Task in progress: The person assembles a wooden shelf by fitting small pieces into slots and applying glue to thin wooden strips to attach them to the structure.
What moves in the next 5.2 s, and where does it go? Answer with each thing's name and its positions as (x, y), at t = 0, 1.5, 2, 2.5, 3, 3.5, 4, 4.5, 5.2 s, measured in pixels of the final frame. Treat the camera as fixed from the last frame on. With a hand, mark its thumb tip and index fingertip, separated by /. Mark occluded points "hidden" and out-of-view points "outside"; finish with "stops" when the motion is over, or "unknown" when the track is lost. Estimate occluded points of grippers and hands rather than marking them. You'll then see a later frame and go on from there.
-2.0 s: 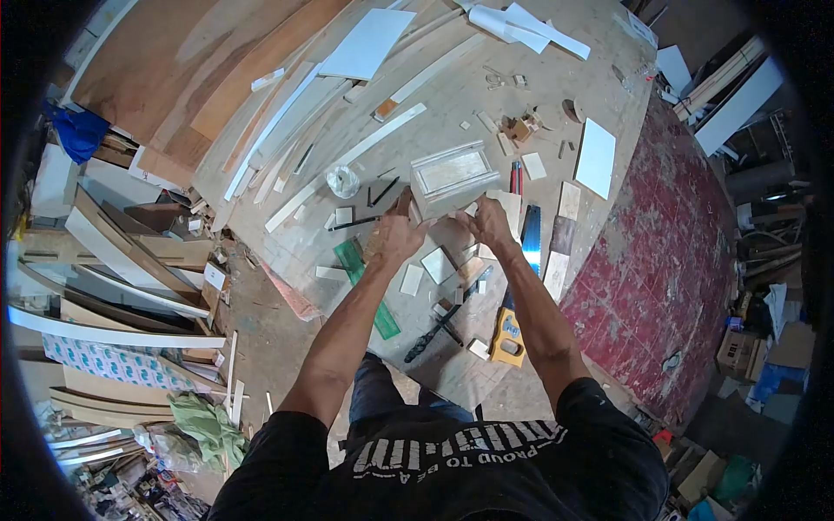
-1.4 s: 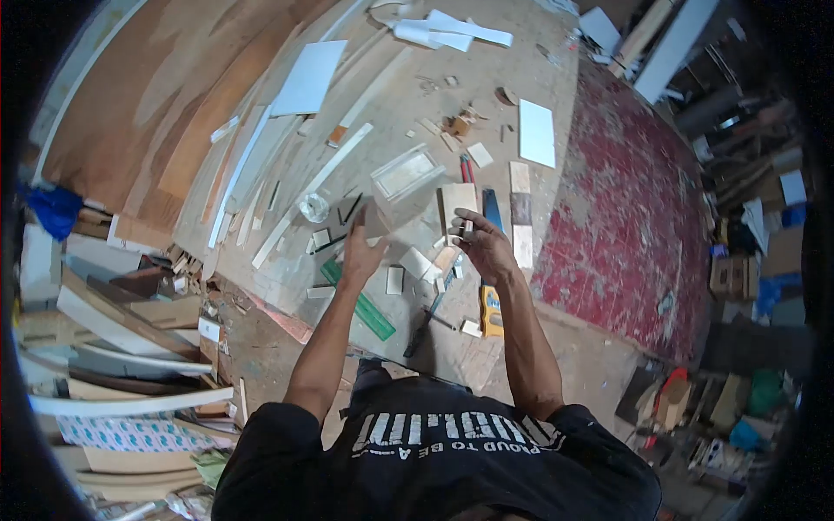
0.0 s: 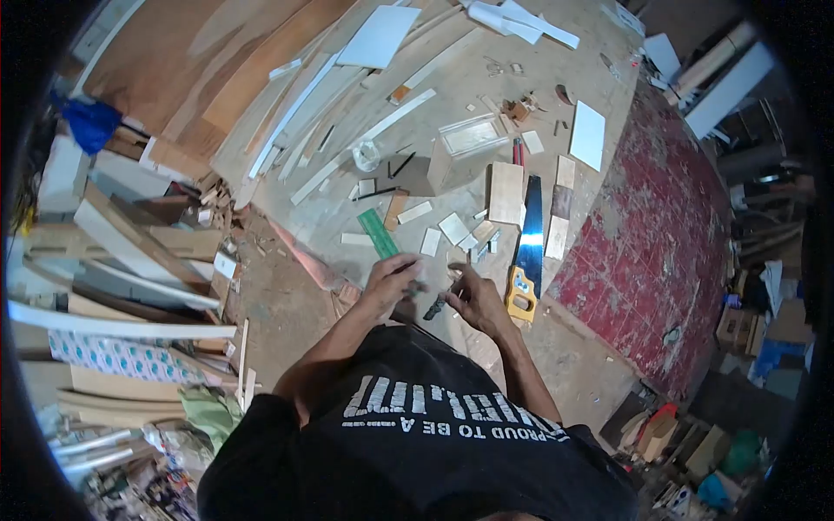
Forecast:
small wooden block: hidden (330, 184) (385, 208) (389, 215) (378, 212) (378, 214) (379, 209) (383, 204) (373, 205)
thin glue applicator stick: hidden (365, 192) (424, 226) (430, 219) (422, 224) (404, 244) (429, 231) stops
left hand: (419, 267)/(422, 259) (318, 188)/(330, 170) (368, 214)/(385, 188) (370, 213)/(389, 197) (362, 212)/(383, 191) (361, 214)/(380, 195) (361, 213)/(376, 196) (368, 206)/(377, 197) (359, 203)/(368, 201)
right hand: (445, 294)/(454, 267) (405, 217)/(400, 204) (465, 261)/(460, 248) (475, 258)/(471, 247) (469, 253)/(462, 243) (457, 267)/(448, 260) (475, 272)/(470, 261) (470, 269)/(469, 254) (464, 262)/(459, 249)

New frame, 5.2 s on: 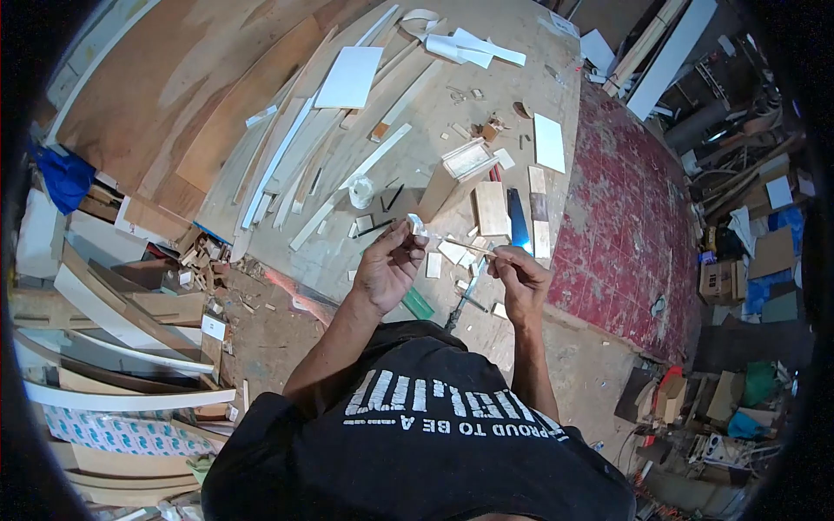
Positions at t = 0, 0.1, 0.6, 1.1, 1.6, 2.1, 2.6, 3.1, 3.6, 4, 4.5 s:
small wooden block: (416, 225) (407, 225) (268, 267) (262, 269) (334, 206) (356, 202) (354, 205) (355, 214) (357, 218) stops
thin glue applicator stick: (460, 244) (449, 241) (364, 192) (367, 187) (388, 207) (395, 206) (396, 210) (407, 205) (403, 220) (408, 217) (401, 224)
left hand: (402, 226)/(410, 223) (393, 227)/(401, 224) (265, 274)/(263, 268) (258, 274)/(257, 268) (321, 211)/(326, 208) (342, 207)/(350, 204) (337, 208)/(347, 208) (340, 215)/(347, 211) (358, 229)/(325, 195) stops
right hand: (499, 262)/(494, 251) (490, 258)/(485, 249) (372, 176)/(371, 174) (381, 168)/(380, 167) (434, 225)/(431, 219) (442, 223)/(437, 216) (441, 224)/(435, 219) (452, 224)/(447, 218) (454, 229)/(448, 222) (458, 230)/(452, 222) (449, 236)/(443, 233)

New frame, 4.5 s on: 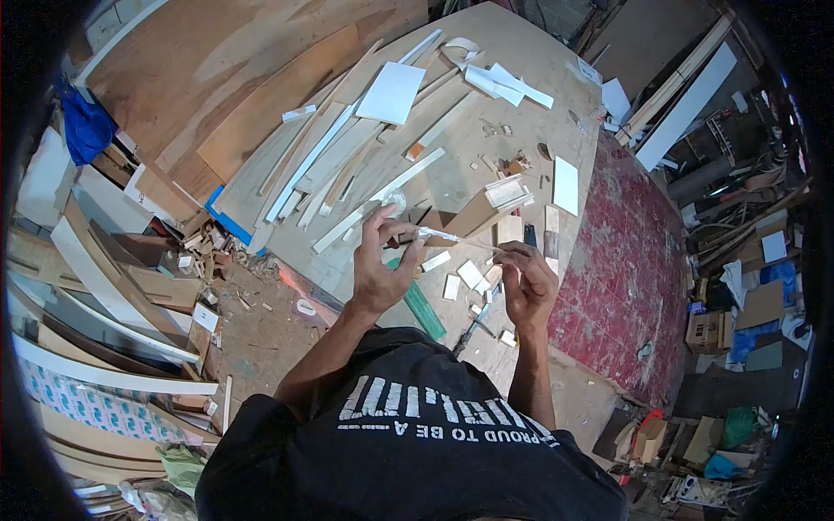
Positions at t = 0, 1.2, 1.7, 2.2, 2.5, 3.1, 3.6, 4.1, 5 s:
small wooden block: (422, 233) (417, 236) (415, 241) (412, 238) (406, 239) (409, 246) (409, 238) (409, 244) (351, 250)
thin glue applicator stick: (464, 241) (460, 243) (453, 248) (452, 246) (459, 238) (447, 258) (455, 264) (444, 254) (426, 208)
left hand: (419, 244)/(392, 205) (413, 247)/(386, 209) (412, 254)/(388, 215) (410, 250)/(378, 210) (395, 240)/(391, 218) (391, 247)/(395, 234) (393, 238)/(404, 241) (394, 245)/(407, 244) (334, 250)/(342, 244)
right hand: (506, 258)/(502, 255) (503, 265)/(499, 259) (495, 266)/(491, 258) (497, 268)/(491, 263) (499, 262)/(494, 254) (483, 268)/(478, 262) (491, 276)/(488, 270) (480, 268)/(477, 262) (443, 219)/(441, 211)

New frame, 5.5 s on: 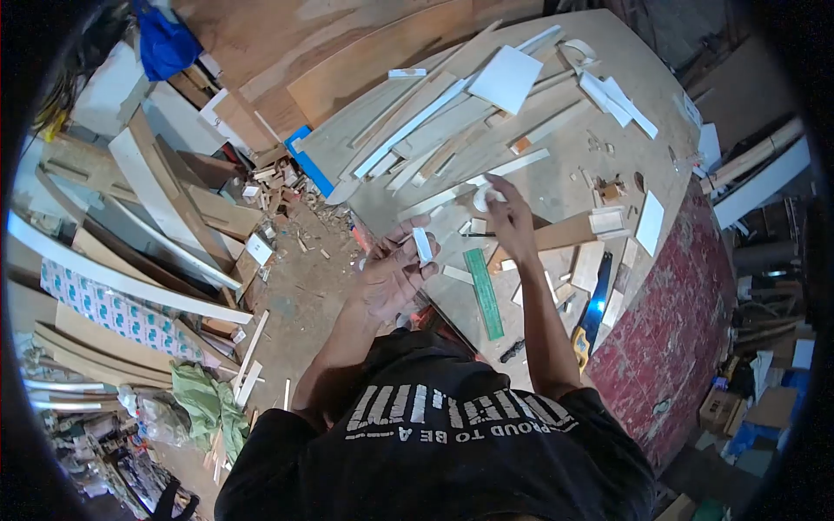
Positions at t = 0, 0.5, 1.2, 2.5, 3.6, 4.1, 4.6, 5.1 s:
small wooden block: (422, 245) (540, 276) (573, 283) (573, 273) (565, 275) (578, 285) stops
left hand: (403, 246)/(423, 223) (531, 268)/(543, 243) (570, 283)/(566, 258) (562, 271)/(559, 260) (560, 283)/(551, 256) (565, 292)/(575, 281) (565, 290)/(569, 272) (570, 289)/(565, 271)
right hand: (489, 202)/(486, 181) (542, 293)/(549, 254) (597, 312)/(594, 279) (555, 323)/(571, 286) (559, 319)/(575, 280) (587, 318)/(594, 286) (570, 328)/(581, 287) (569, 324)/(586, 286)

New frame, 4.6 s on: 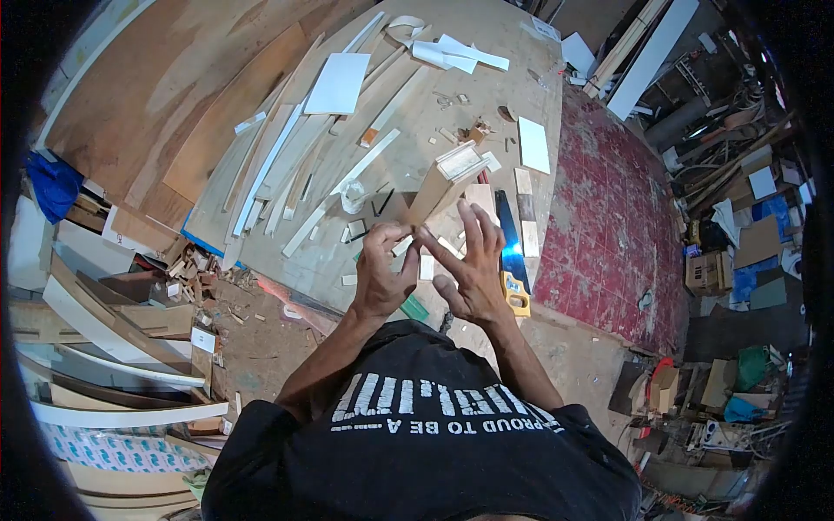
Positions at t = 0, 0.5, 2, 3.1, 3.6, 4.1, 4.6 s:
tall wooden box shelf: (447, 180) (447, 180) (447, 180) (465, 158) (467, 157) (472, 157) (473, 160)
small wooden block: (414, 232) (419, 231) (458, 173) (481, 150) (484, 151) stops
left hand: (416, 244)/(396, 226) (421, 240)/(398, 226) (440, 190)/(424, 176) (470, 173)/(461, 143) (471, 173)/(465, 143) (473, 179)/(477, 145) (473, 179)/(479, 146)
right hand: (429, 276)/(423, 234) (433, 273)/(431, 230) (463, 179)/(478, 169) (488, 154)/(499, 144) (482, 150)/(494, 142) (480, 151)/(492, 149) (482, 155)/(491, 148)

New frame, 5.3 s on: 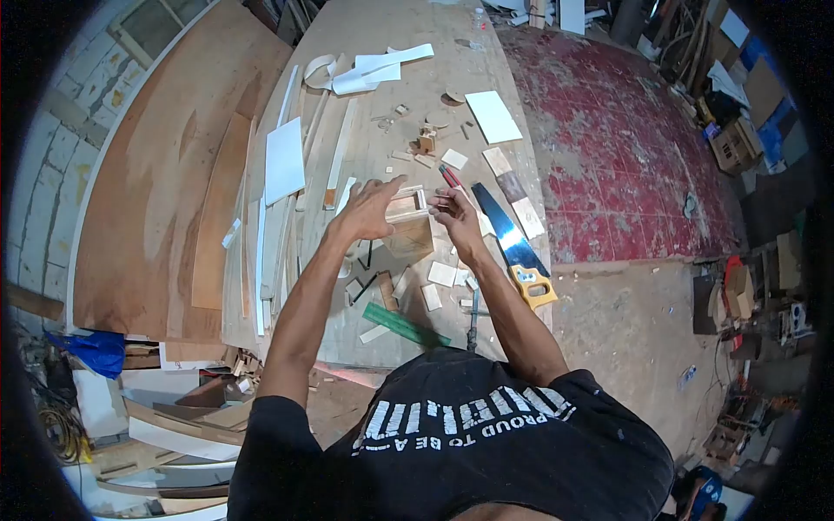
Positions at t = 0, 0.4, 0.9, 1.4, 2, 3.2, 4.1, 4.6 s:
tall wooden box shelf: (408, 219) (415, 221) (416, 212) (420, 206) (423, 205) (425, 203) (415, 204) (413, 205)
left hand: (391, 230)/(402, 179) (416, 225)/(414, 185) (431, 211)/(417, 209) (430, 208)/(409, 206) (432, 205)/(416, 206) (431, 199)/(416, 202) (425, 206)/(415, 204) (428, 207)/(416, 205)
right hand: (434, 214)/(436, 192) (435, 225)/(442, 197) (427, 229)/(441, 195) (426, 226)/(429, 173) (434, 222)/(436, 168) (438, 220)/(431, 171) (456, 212)/(429, 186) (457, 205)/(432, 172)

